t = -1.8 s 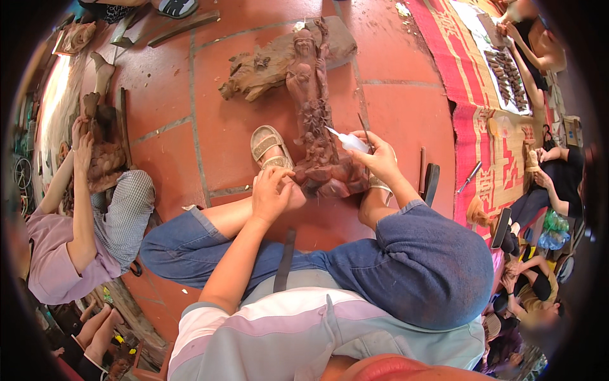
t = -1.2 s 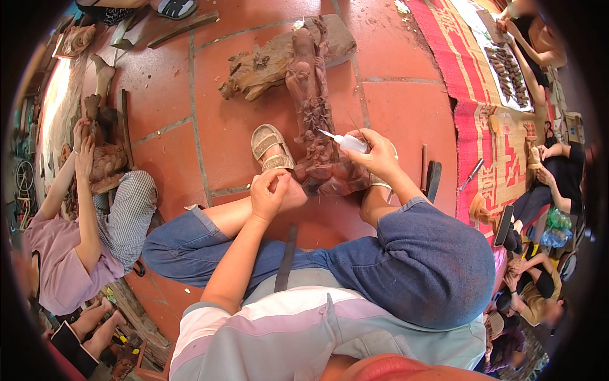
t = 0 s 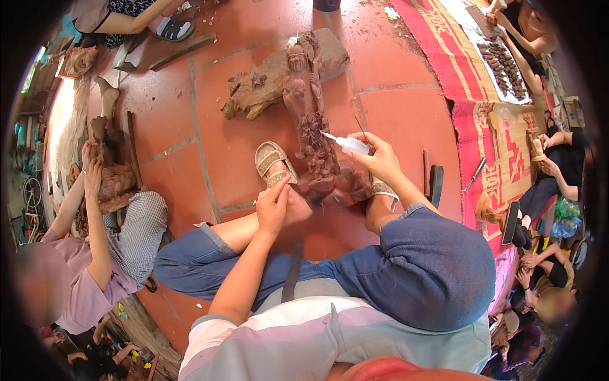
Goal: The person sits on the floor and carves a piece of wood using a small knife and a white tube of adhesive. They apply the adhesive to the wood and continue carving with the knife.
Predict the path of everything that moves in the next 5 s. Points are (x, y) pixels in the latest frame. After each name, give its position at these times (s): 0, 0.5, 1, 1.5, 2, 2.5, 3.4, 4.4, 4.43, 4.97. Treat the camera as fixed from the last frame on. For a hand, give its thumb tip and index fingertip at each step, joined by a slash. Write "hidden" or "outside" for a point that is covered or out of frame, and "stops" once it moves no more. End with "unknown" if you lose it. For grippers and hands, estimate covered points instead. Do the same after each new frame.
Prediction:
white glue bottle: (353, 145) (348, 140) (348, 141) (351, 130) (346, 134) (386, 117) (433, 134) stops
flat dark carving knife: (366, 140) (363, 138) (360, 136) (360, 133) (360, 130) (401, 128) (437, 144) (443, 130) (439, 125) (328, 197)
left hand: (289, 189)/(288, 176) (290, 193)/(289, 179) (289, 191)/(288, 177) (289, 189)/(289, 176) (288, 189)/(289, 176) (290, 190)/(289, 177) (290, 191)/(291, 184) (291, 185)/(284, 193) (290, 184)/(283, 192) (328, 217)/(334, 207)
right hand: (349, 153)/(351, 141) (345, 146)/(350, 133) (344, 147)/(350, 134) (346, 136)/(353, 127) (340, 139)/(350, 128) (386, 124)/(391, 112) (430, 135)/(439, 129) (441, 119)/(423, 116) (434, 118)/(419, 117) (321, 212)/(327, 212)

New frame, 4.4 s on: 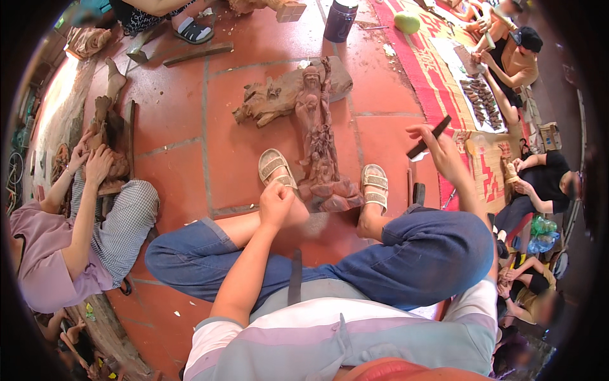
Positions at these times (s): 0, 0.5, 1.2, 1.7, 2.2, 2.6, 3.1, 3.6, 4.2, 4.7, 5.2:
flat dark carving knife: (429, 137) (341, 189) (412, 128) (373, 160) (359, 154) (363, 158) (362, 142) (354, 139) (353, 140) (353, 145) (354, 147)
small carved wood fragment: (273, 91) (273, 91) (273, 91) (259, 96) (337, 169) (342, 166) (336, 145) (327, 136) (307, 128) stops
left hand: (291, 190)/(284, 197) (333, 214)/(338, 206) (268, 105)/(265, 94) (256, 101)/(256, 87) (328, 175)/(331, 158) (333, 171)/(331, 163) (325, 147)/(325, 139) (315, 135)/(314, 130) (304, 118)/(300, 117) (303, 116)/(300, 115) (302, 114)/(300, 112)
right hand: (426, 131)/(413, 132) (335, 200)/(337, 205) (405, 119)/(398, 119) (369, 155)/(362, 155) (350, 157)/(344, 161) (349, 161)/(345, 160) (348, 147)/(344, 142) (341, 140)/(336, 136) (340, 141)/(335, 137) (340, 147)/(336, 142) (341, 148)/(337, 144)

